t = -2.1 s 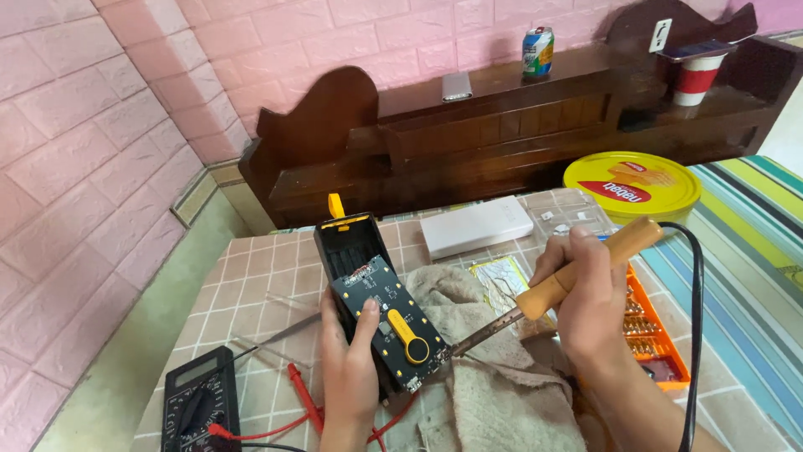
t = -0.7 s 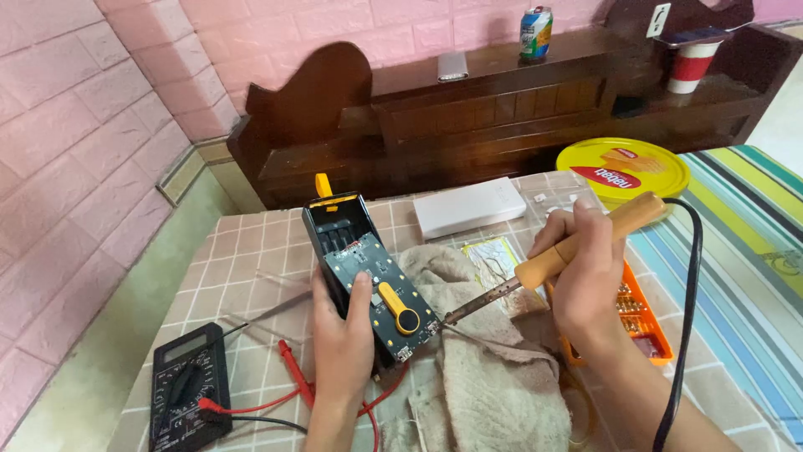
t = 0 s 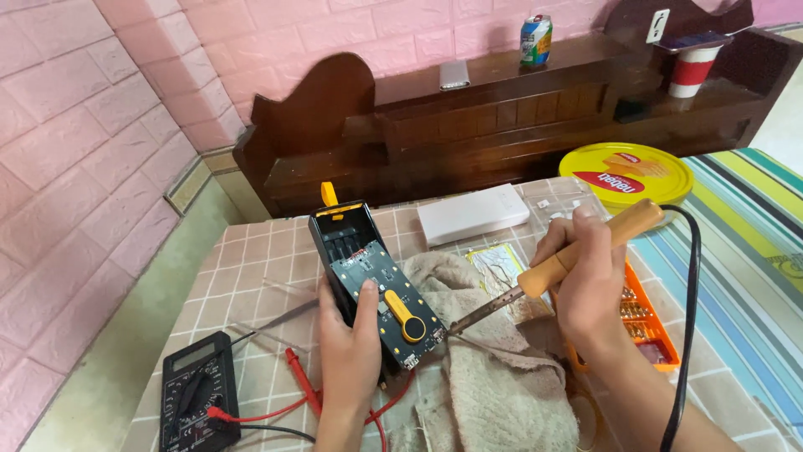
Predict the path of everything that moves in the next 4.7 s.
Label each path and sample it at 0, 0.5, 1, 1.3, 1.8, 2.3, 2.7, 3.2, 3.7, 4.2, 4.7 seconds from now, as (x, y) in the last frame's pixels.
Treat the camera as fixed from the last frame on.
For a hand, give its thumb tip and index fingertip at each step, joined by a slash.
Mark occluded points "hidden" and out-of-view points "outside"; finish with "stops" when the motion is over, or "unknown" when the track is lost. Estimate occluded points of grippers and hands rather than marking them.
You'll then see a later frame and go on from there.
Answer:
soldering iron with wooden handle: (552, 270) (555, 267) (556, 269) (556, 267) (551, 270) (554, 269) (555, 268) (550, 273) (552, 269) (528, 285) (527, 285)
right hand: (583, 212)/(542, 268) (585, 210)/(540, 267) (585, 210)/(541, 267) (586, 209)/(540, 263) (582, 211)/(541, 263) (584, 209)/(540, 266) (583, 209)/(540, 268) (582, 214)/(537, 269) (584, 213)/(537, 266) (557, 224)/(515, 281) (555, 225)/(512, 281)

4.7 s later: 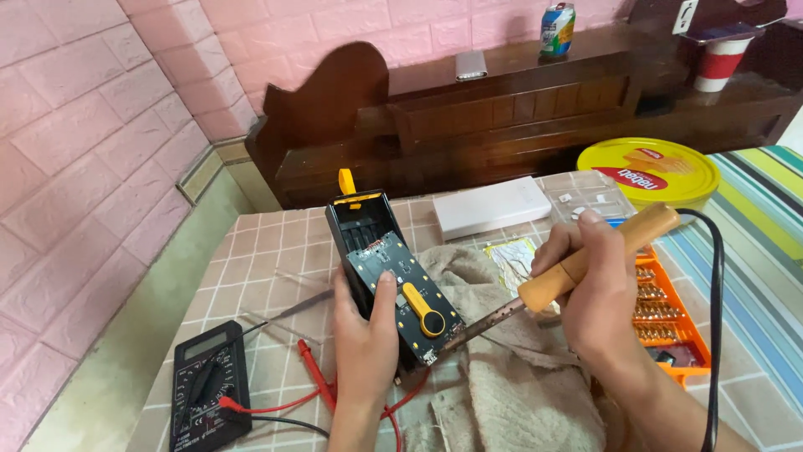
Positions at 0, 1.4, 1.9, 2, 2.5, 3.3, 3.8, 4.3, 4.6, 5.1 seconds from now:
right hand: (590, 218)/(539, 276) (589, 218)/(540, 279) (587, 220)/(538, 282) (588, 220)/(540, 281) (585, 222)/(537, 281) (594, 223)/(547, 281) (583, 225)/(537, 284) (584, 229)/(537, 287) stops

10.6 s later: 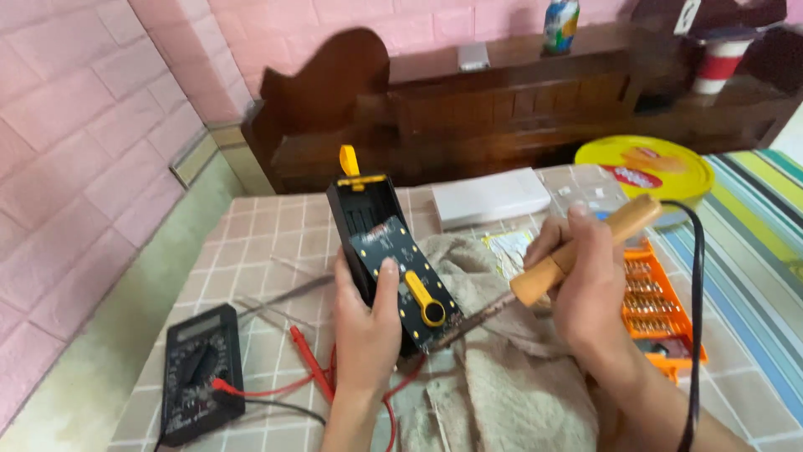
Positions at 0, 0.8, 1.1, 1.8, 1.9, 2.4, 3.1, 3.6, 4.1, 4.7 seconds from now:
black and yellow power bank with exposed circuit board: (394, 267) (392, 271) (390, 272) (392, 273) (393, 271) (382, 268) (387, 268) (380, 268) stops
soldering iron with wooden handle: (545, 274) (580, 257) (582, 256) (574, 257) (575, 256) (571, 251) (615, 308) (601, 351) (588, 351) (587, 353)
left hand: (388, 266)/(368, 241) (383, 265)/(367, 245) (383, 266)/(365, 246) (381, 267)/(367, 247) (382, 266)/(367, 246) (367, 261)/(356, 243) (369, 267)/(345, 246) (367, 265)/(337, 237) (358, 266)/(345, 243) (357, 267)/(347, 245)
right hand: (581, 213)/(532, 271) (613, 199)/(564, 249) (615, 200)/(570, 250) (604, 202)/(565, 254) (603, 203)/(567, 255) (623, 182)/(559, 243) (656, 274)/(616, 309) (606, 323)/(615, 356) (595, 325)/(600, 357) (593, 324)/(595, 354)

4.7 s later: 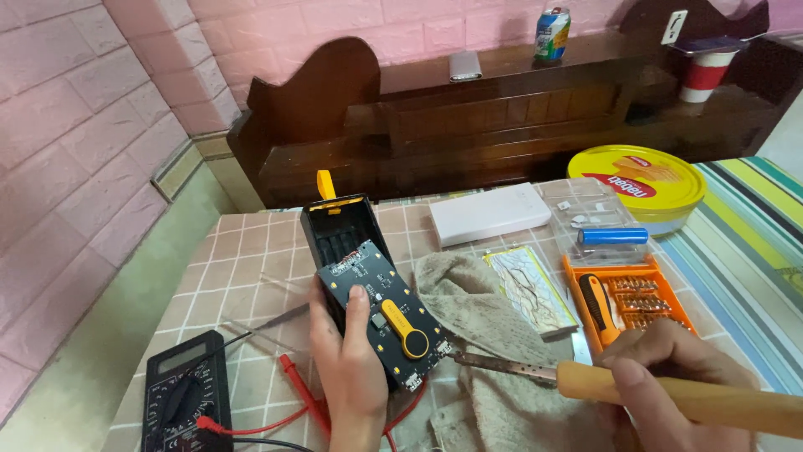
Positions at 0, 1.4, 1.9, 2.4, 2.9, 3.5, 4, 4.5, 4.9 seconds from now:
soldering iron with wooden handle: (606, 385) (615, 377) (616, 385) (627, 390) (628, 395) (627, 394) (627, 402) (634, 398) (643, 399)
left hand: (353, 291)/(342, 266) (355, 291)/(346, 268) (354, 292)/(351, 268) (358, 293)/(360, 271) (362, 293)/(362, 271) (362, 293)/(363, 269) (366, 293)/(361, 272) stops
right hand: (612, 355)/(614, 386) (628, 349)/(631, 385) (635, 358)/(639, 394) (648, 362)/(637, 402) (649, 362)/(639, 400) (648, 358)/(631, 394) (645, 365)/(645, 405) (646, 362)/(659, 402) (654, 363)/(652, 405)

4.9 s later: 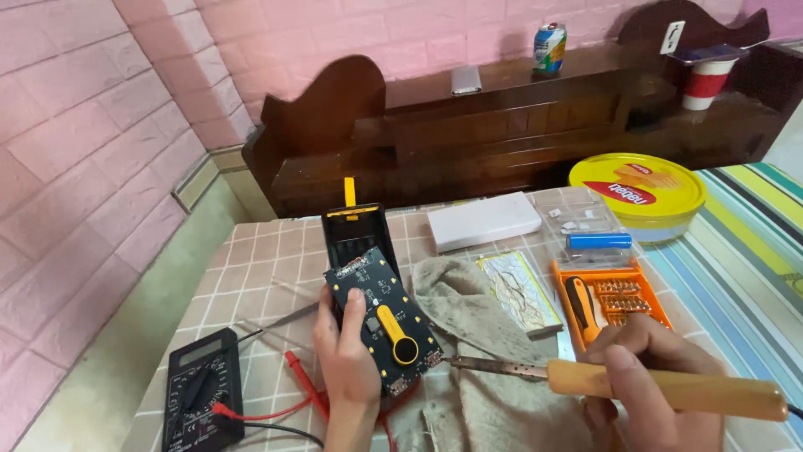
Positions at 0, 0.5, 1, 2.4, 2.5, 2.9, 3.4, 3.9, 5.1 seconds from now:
soldering iron with wooden handle: (596, 380) (589, 380) (576, 377) (561, 384) (562, 387) (561, 386) (560, 384) (560, 386) (553, 393)
right hand: (605, 348)/(605, 386) (603, 349)/(605, 385) (591, 339)/(600, 369) (570, 351)/(576, 386) (569, 352)/(581, 386) (569, 354)/(581, 387) (567, 350)/(576, 383) (563, 352)/(574, 386) (559, 366)/(570, 393)

